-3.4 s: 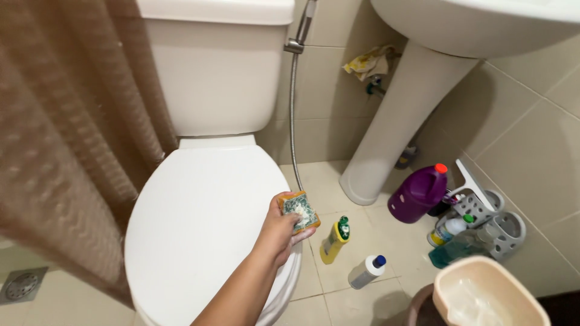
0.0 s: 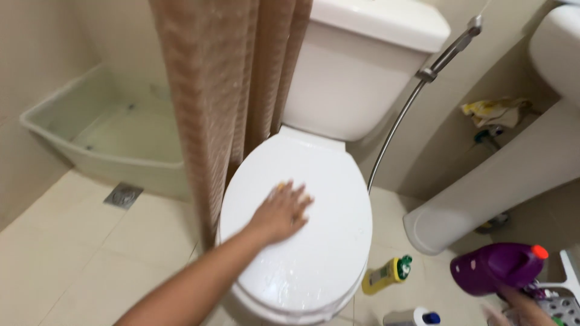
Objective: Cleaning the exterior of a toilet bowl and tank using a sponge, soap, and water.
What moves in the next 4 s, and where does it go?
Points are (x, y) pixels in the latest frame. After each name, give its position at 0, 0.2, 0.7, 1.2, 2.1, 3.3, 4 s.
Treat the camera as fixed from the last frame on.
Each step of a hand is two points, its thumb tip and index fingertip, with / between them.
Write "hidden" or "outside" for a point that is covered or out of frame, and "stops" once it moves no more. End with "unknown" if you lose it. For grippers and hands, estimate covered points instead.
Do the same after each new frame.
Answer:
orange sponge with green scouring side: (292, 196) (301, 192) (343, 235) (316, 252) (311, 172) (345, 208) (353, 224)
left hand: (308, 216)/(312, 196) (295, 177)/(288, 154) (253, 254)/(241, 227) (238, 247)/(221, 225) (232, 247)/(216, 227) (232, 237)/(220, 218) (231, 233)/(220, 215)

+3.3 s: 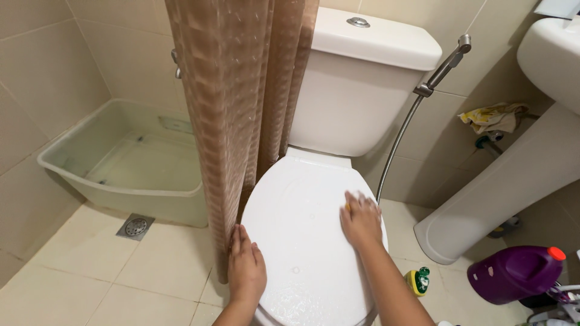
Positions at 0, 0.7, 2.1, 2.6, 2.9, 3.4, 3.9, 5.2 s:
orange sponge with green scouring side: (359, 207) (369, 222) (339, 194) (364, 190) (287, 174) (331, 168) (346, 175) (321, 208)
right hand: (340, 208)/(344, 193) (348, 220)/(353, 205) (319, 194)/(325, 182) (346, 183)/(347, 178) (279, 175)/(280, 167) (318, 165)/(322, 160) (328, 169)/(330, 162) (309, 212)/(305, 206)

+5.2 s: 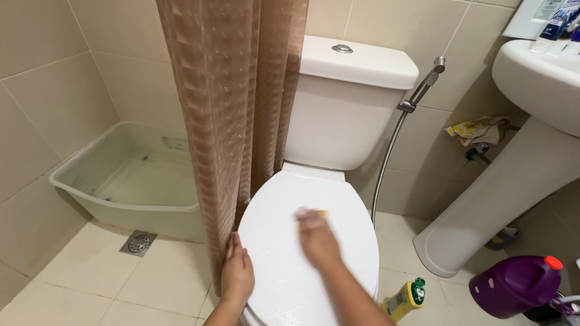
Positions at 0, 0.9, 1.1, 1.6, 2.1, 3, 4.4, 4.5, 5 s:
orange sponge with green scouring side: (313, 218) (358, 222) (319, 240) (367, 254) outside (297, 315) (375, 238) (375, 239) (367, 233)
left hand: (244, 249)/(234, 233) (247, 265)/(234, 246) (250, 270)/(237, 250) (248, 269)/(234, 252) (253, 263)/(243, 245) (264, 275)/(257, 251) (301, 288)/(298, 259) (302, 288)/(299, 259) (303, 279)/(300, 251)
right hand: (301, 223)/(299, 217) (335, 221)/(335, 211) (305, 248)/(307, 234) (346, 254)/(348, 241) outside (302, 321)/(298, 309) (364, 243)/(367, 230) (364, 245)/(368, 233) (353, 236)/(358, 223)

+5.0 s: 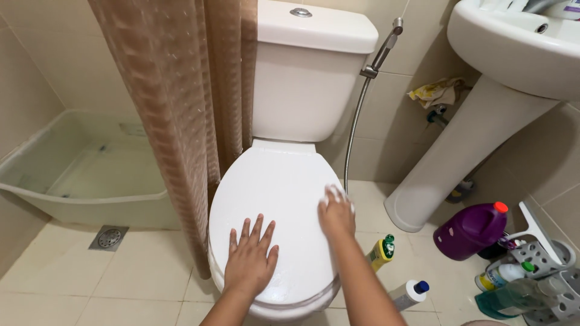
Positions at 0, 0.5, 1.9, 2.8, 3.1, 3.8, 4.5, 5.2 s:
orange sponge with green scouring side: (335, 198) (319, 228) (303, 213) (278, 189) (284, 210) (266, 205) (220, 211) (222, 252)
left hand: (275, 247)/(272, 221) (264, 240)/(260, 218) (230, 243)/(221, 221) (229, 237)/(216, 216) (226, 237)/(215, 217) (225, 294)/(220, 258) (205, 251)/(193, 216) (203, 233)/(189, 202)
right hand: (322, 203)/(327, 190) (308, 238)/(309, 220) (293, 219)/(290, 208) (268, 196)/(270, 187) (276, 216)/(274, 206) (254, 217)/(251, 204) (209, 228)/(209, 224) (217, 273)/(215, 260)

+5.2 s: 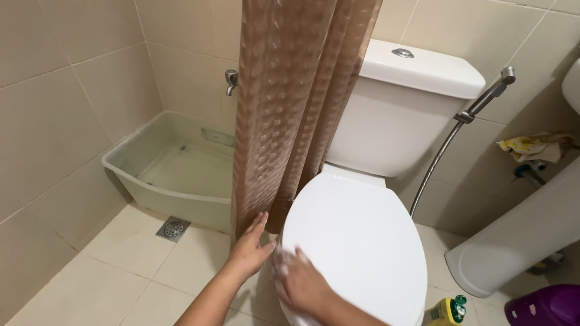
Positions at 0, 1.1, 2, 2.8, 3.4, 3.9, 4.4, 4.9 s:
orange sponge with green scouring side: (286, 265) (353, 198) (362, 249) (367, 185) (339, 177) (348, 251) (363, 253) (410, 258)
left hand: (274, 243)/(265, 210) (296, 251)/(294, 224) (310, 264)/(307, 236) (320, 276)/(312, 241) (324, 275)/(316, 240) (323, 270)/(319, 238) (321, 260)/(320, 233) (319, 265)/(315, 240)
right hand: (280, 284)/(278, 271) (334, 197)/(338, 189) (353, 254)/(350, 240) (358, 182)/(358, 178) (330, 177)/(330, 169) (343, 254)/(337, 236) (354, 260)/(351, 244) (397, 256)/(398, 242)

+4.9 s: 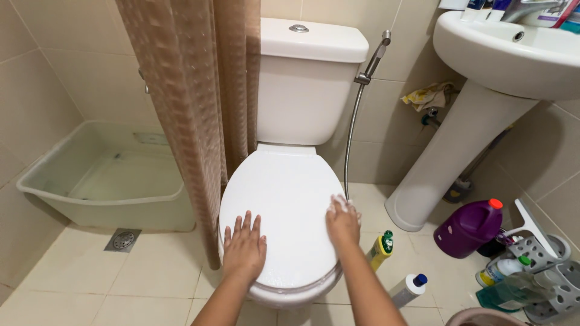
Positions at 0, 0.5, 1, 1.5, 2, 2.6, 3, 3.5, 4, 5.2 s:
orange sponge with green scouring side: (342, 209) (329, 241) (286, 263) (293, 224) (321, 191) (287, 264) (278, 180) (274, 214) (271, 207) (294, 163)
left hand: (263, 236)/(257, 215) (263, 236)/(259, 216) (265, 237)/(264, 215) (259, 255)/(251, 232) (240, 264)/(240, 235) (235, 242)/(234, 216) (236, 231)/(224, 208) (243, 241)/(235, 218) (266, 254)/(252, 229) (277, 253)/(261, 224)
right hand: (330, 210)/(331, 199) (318, 245)/(314, 233) (277, 268)/(275, 247) (286, 233)/(285, 217) (308, 195)/(314, 183) (276, 285)/(265, 257) (263, 185)/(263, 175) (267, 219)/(264, 213) (268, 214)/(264, 203) (284, 168)/(282, 163)

